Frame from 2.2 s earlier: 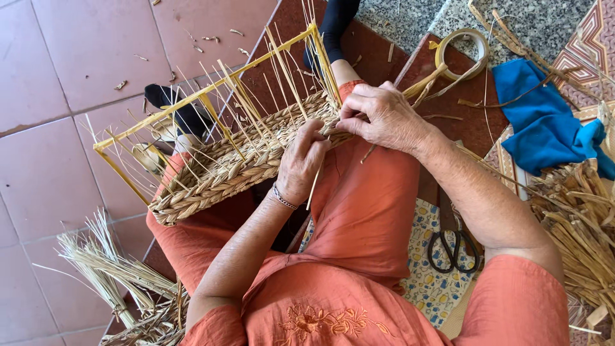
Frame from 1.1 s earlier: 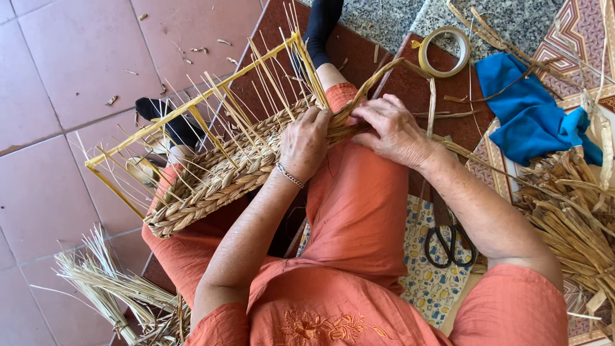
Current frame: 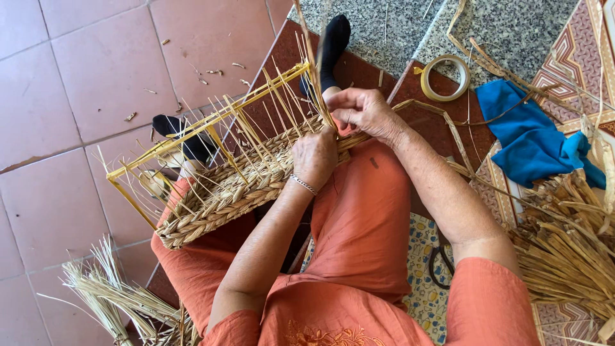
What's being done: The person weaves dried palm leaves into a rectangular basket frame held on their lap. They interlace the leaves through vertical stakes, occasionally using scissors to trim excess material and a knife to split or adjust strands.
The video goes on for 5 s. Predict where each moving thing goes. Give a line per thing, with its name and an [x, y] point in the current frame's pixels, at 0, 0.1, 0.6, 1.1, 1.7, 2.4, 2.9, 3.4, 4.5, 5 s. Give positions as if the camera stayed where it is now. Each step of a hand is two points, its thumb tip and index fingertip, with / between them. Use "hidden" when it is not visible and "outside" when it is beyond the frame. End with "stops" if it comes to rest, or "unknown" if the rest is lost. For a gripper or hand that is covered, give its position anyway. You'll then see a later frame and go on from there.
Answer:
woven basket with yellow frame: [238, 173] [239, 173] [237, 172] [226, 161] [275, 133] [280, 182] [280, 184] [278, 189] stops
long dried leaf strand: hidden hidden hidden hidden hidden hidden hidden [200, 259] [243, 274] [275, 293]
left hand: [332, 132]/[332, 136] [336, 135]/[337, 137] [341, 131]/[336, 141] [336, 108]/[328, 125] [217, 174]/[219, 183] [231, 214]/[233, 216] [221, 240]/[212, 228] [208, 245]/[204, 248] [251, 297]/[246, 294] [257, 298]/[250, 287]
right hand: [324, 110]/[317, 100] [323, 114]/[313, 102] [352, 93]/[344, 101] [409, 67]/[390, 83] [361, 119]/[357, 105] [389, 186]/[379, 185] [442, 149]/[427, 148] [496, 167]/[496, 162] [237, 282]/[222, 264] [323, 234]/[305, 243]

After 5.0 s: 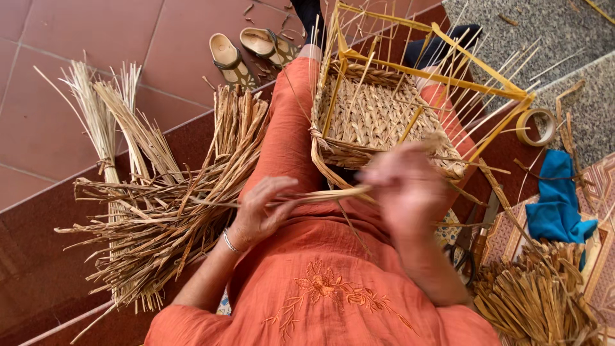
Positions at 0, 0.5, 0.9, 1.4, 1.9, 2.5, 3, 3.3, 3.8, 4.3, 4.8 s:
long dried leaf strand: [332, 194] [392, 158] [381, 159] [394, 171] [377, 155] hidden hidden hidden hidden hidden hidden
left hand: [292, 196]/[294, 183] [312, 146]/[324, 133] [315, 162]/[324, 147] [320, 159]/[332, 142] [328, 145]/[345, 121] [343, 154]/[346, 139] [327, 164]/[326, 160] [334, 144]/[336, 124] [341, 147]/[355, 134] [358, 174]/[355, 152] [354, 160]/[372, 136]
right hand: [430, 163]/[410, 161] [578, 226]/[579, 217] [352, 156]/[360, 147] [342, 157]/[345, 146] [374, 161]/[376, 147] [383, 156]/[383, 149] [352, 149]/[369, 150] [355, 163]/[372, 167] [355, 188]/[361, 167] [389, 149]/[389, 148] [386, 162]/[393, 168]

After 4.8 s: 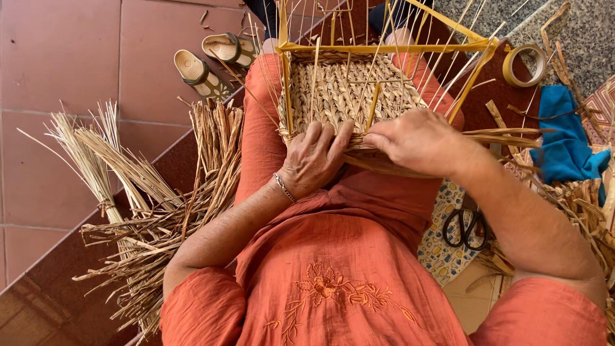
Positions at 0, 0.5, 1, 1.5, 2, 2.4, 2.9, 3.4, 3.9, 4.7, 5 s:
left hand: [338, 148]/[348, 120] [319, 161]/[328, 151] [324, 144]/[319, 140] [334, 128]/[327, 100] [332, 147]/[350, 126] [352, 156]/[346, 140] [341, 164]/[347, 152] [339, 135]/[334, 108] [347, 150]/[354, 134] [348, 124]/[340, 119] [348, 137]/[349, 133]
right hand: [369, 143]/[379, 147] [371, 144]/[384, 136] [340, 143]/[358, 141] [355, 167]/[370, 156] [373, 153]/[375, 145] [380, 146]/[383, 142] [363, 142]/[378, 134] [367, 148]/[387, 148] [382, 175]/[381, 160] [367, 122]/[364, 110] [363, 126]/[352, 106]

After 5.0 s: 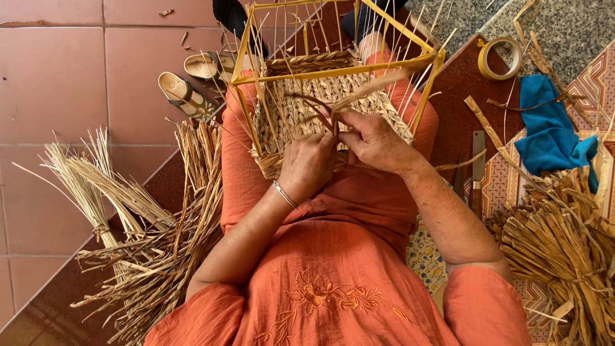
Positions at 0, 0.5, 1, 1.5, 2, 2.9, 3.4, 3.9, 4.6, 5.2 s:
woven basket with yellow frame: [327, 108] [325, 110] [321, 95] [322, 93] [326, 96] [320, 93] stops
left hand: [329, 144]/[330, 141] [254, 147]/[242, 142] [245, 96]/[242, 105] [246, 97]/[241, 105] [257, 102]/[235, 84] [340, 132]/[354, 112] [353, 133]/[351, 122] [331, 145]/[340, 135] [339, 122]/[344, 113] [359, 152]/[356, 132]
right hand: [340, 133]/[326, 115] [365, 147]/[357, 123] [380, 125]/[366, 112] [412, 125]/[396, 147] [491, 145]/[482, 141] [365, 137]/[370, 129] [367, 123]/[380, 132] [355, 124]/[369, 122] [368, 157]/[377, 147] [386, 126]/[387, 119]

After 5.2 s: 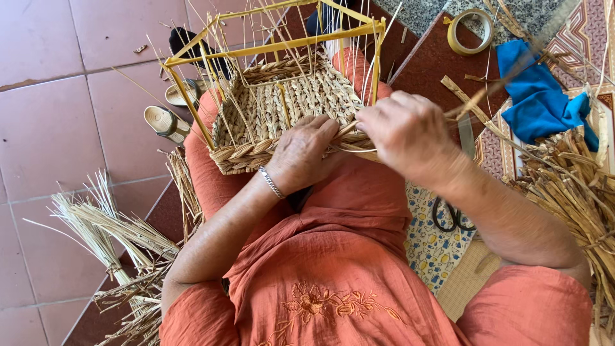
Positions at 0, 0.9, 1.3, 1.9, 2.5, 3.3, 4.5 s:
flat tan dried leaf strand: [486, 121] [486, 121] [486, 121] [486, 121] [486, 121] [487, 118] [435, 125]
left hand: [340, 154]/[334, 134] [329, 120]/[326, 92] [350, 118]/[348, 119] [339, 144]/[354, 124] [330, 135]/[337, 109] [321, 142]/[320, 135] [337, 154]/[341, 147]
right hand: [360, 124]/[360, 117] [356, 151]/[369, 134] [369, 154]/[371, 143] [375, 119]/[377, 111] [358, 107]/[376, 102] [425, 78]/[432, 71] [352, 135]/[361, 130]

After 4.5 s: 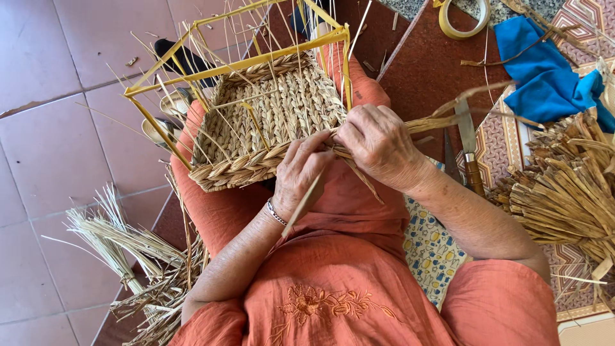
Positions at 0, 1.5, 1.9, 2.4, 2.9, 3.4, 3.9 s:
left hand: [326, 159]/[329, 152] [335, 124]/[324, 112] [343, 128]/[342, 122] [312, 146]/[317, 134] [337, 155]/[347, 126] [358, 143]/[367, 112] [336, 135]/[340, 126]
right hand: [340, 138]/[348, 133] [361, 108]/[356, 101] [350, 107]/[338, 93] [377, 105]/[368, 110] [414, 90]/[400, 110] [448, 129]/[426, 130] [357, 162]/[357, 149]

